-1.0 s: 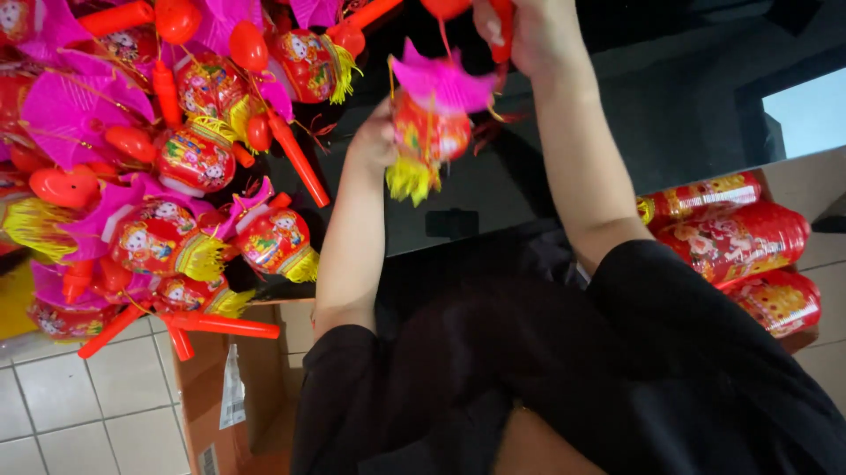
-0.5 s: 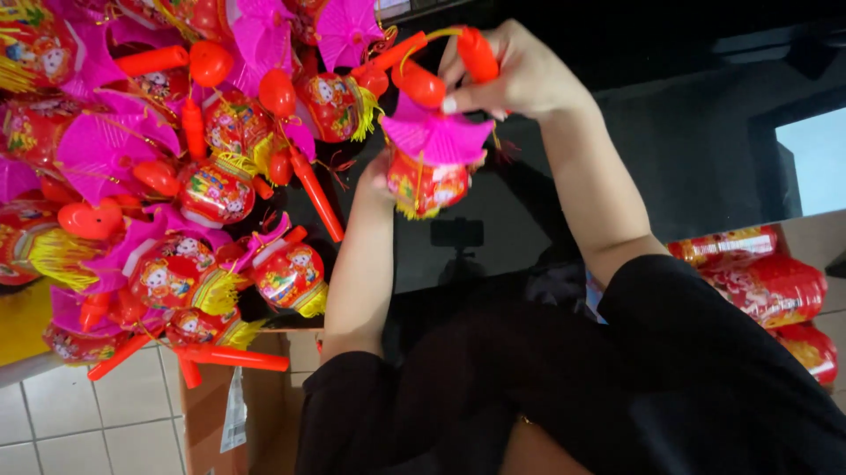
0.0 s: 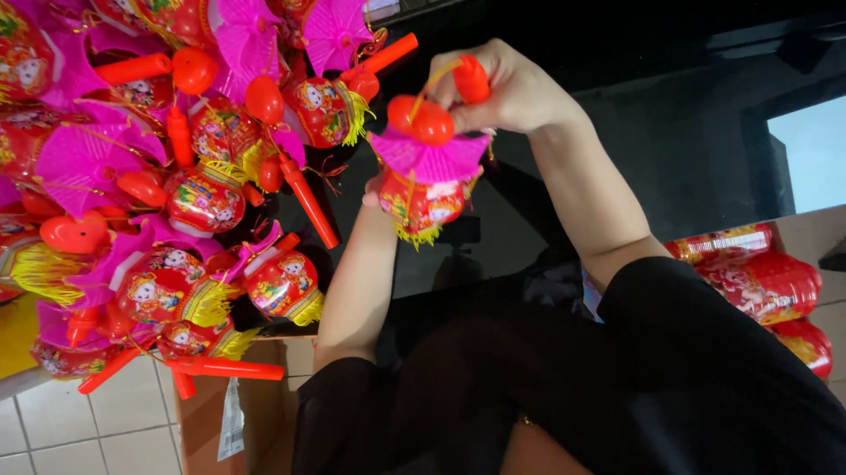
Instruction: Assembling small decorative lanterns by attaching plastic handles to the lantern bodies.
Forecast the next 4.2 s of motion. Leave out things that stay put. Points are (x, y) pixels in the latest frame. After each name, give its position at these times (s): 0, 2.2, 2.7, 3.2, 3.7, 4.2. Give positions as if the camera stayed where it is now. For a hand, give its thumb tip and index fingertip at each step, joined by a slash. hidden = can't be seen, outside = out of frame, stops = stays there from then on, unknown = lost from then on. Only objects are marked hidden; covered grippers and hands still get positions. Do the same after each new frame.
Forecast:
red lantern with pink roof and yellow tassel: (426, 189) (454, 162) (426, 133) (429, 145) (396, 144) (382, 180)
red plastic handle tube: (471, 79) hidden (462, 141) (495, 136) (470, 90) (477, 123)
left hand: (307, 201)/(383, 166) (385, 144)/(403, 93) (390, 126)/(384, 111) (357, 137)/(373, 92) (358, 151)/(382, 117) (402, 173)/(378, 171)

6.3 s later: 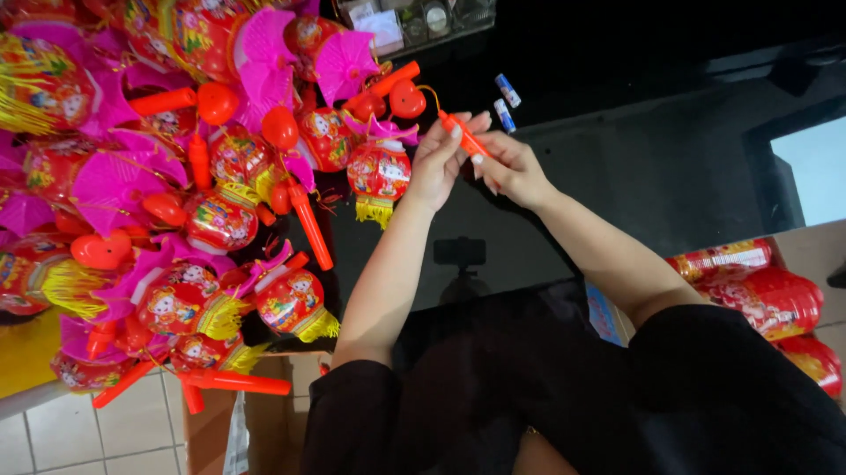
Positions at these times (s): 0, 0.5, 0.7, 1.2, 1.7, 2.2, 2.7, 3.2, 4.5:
red plastic handle tube: (468, 141) (480, 144) (484, 146) (486, 144) (488, 143) (486, 145) (486, 152) (485, 151) (459, 136)
right hand: (478, 157)/(466, 142) (482, 153)/(481, 141) (479, 154)/(485, 133) (488, 152)/(495, 136) (492, 152)/(504, 138) (491, 154)/(495, 137) (488, 163)/(496, 143) (491, 163)/(505, 166) (474, 163)/(466, 148)

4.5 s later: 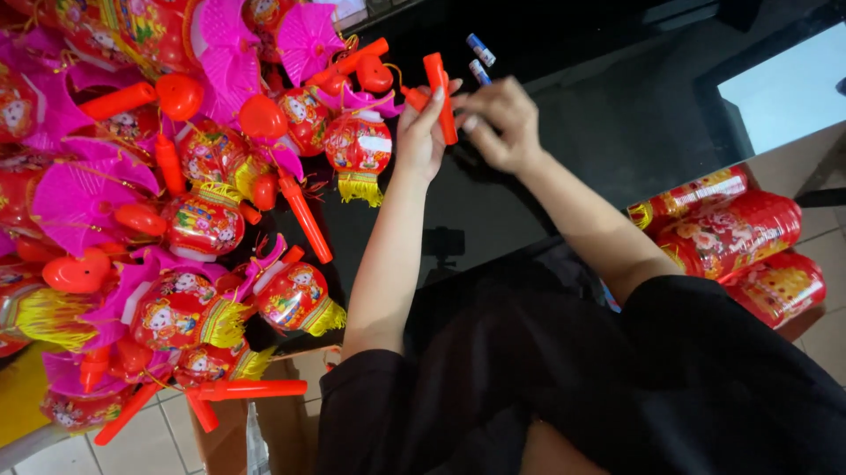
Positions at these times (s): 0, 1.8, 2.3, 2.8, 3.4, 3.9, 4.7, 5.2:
red plastic handle tube: (442, 99) (450, 104) (447, 101) (444, 98) (438, 93) (485, 47) (454, 103) (457, 96)
blue and white battery: (480, 74) (466, 60) hidden hidden hidden hidden hidden hidden
blue and white battery: (481, 50) hidden hidden (463, 47) (446, 55) outside hidden hidden
left hand: (441, 94)/(440, 86) (441, 86)/(448, 99) (436, 83)/(451, 99) (433, 81)/(453, 97) (423, 77)/(446, 93) (436, 72)/(442, 71) (438, 79)/(435, 68) (439, 87)/(437, 70)
right hand: (467, 119)/(455, 105) (472, 57)/(468, 50) unknown

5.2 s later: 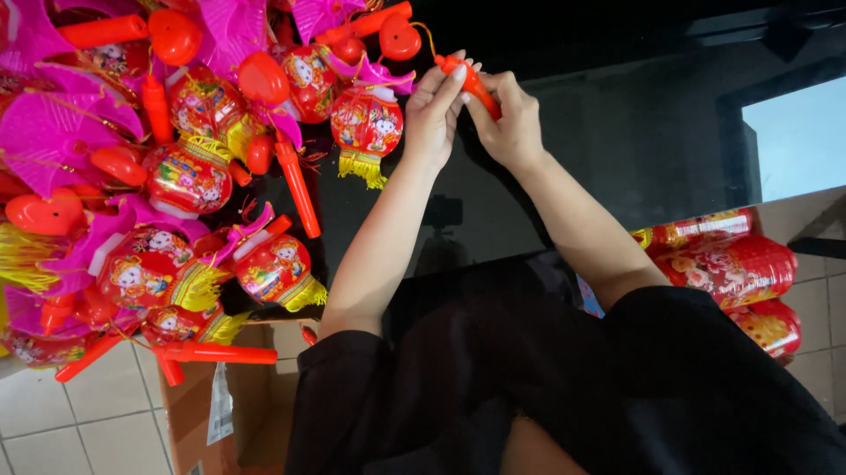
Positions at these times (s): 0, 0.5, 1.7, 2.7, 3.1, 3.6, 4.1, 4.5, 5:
red plastic handle tube: (477, 90) (469, 78) (476, 106) (471, 92) (478, 106) (482, 107) (471, 98) (475, 109) (471, 118)
left hand: (460, 75)/(461, 56) (450, 71)/(452, 45) (445, 73)/(458, 54) (446, 72)/(454, 61) (443, 73)/(458, 57) (444, 75)/(463, 59) (445, 81)/(453, 66) (448, 81)/(468, 69) (453, 81)/(452, 77)
right hand: (468, 95)/(481, 87) (472, 91)/(475, 81) (469, 100)/(465, 102) (460, 107)/(488, 91) (484, 80)/(468, 115) (486, 81)/(457, 112) (456, 111)/(471, 91) (479, 89)/(459, 114) (473, 92)/(461, 130)

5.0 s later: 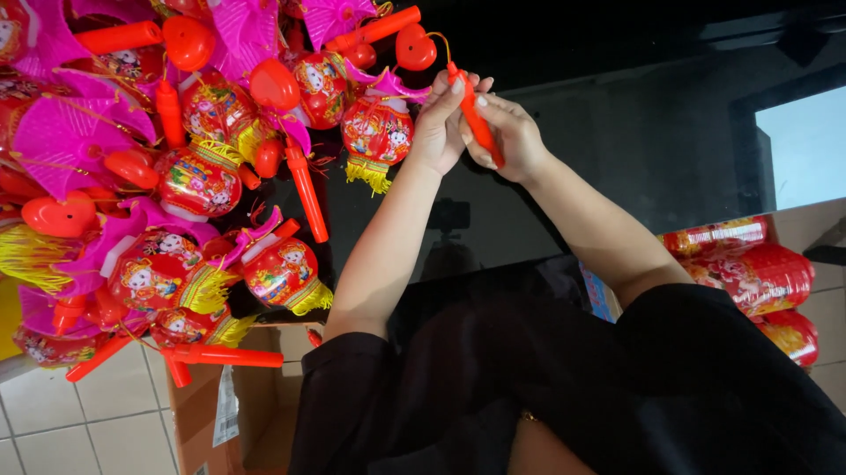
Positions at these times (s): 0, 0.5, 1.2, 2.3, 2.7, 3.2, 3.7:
red lantern with pink roof and yellow tassel: (377, 129) (377, 129) (377, 129) (377, 129) (403, 111) (420, 136) (433, 158)
red plastic handle tube: (477, 121) (479, 121) (480, 120) (509, 94) (496, 96) (509, 131) (513, 179)
left hand: (459, 85)/(458, 80) (460, 87)/(459, 80) (461, 86)/(460, 79) (519, 131)/(475, 80) (430, 122)/(363, 62) (441, 164)/(385, 109) (466, 180)/(394, 124)
right hand: (478, 96)/(467, 133) (478, 96)/(481, 140) (476, 101)/(477, 131) (510, 80)/(483, 86) (497, 90)/(478, 71) (504, 142)/(493, 110) (503, 186)/(495, 153)

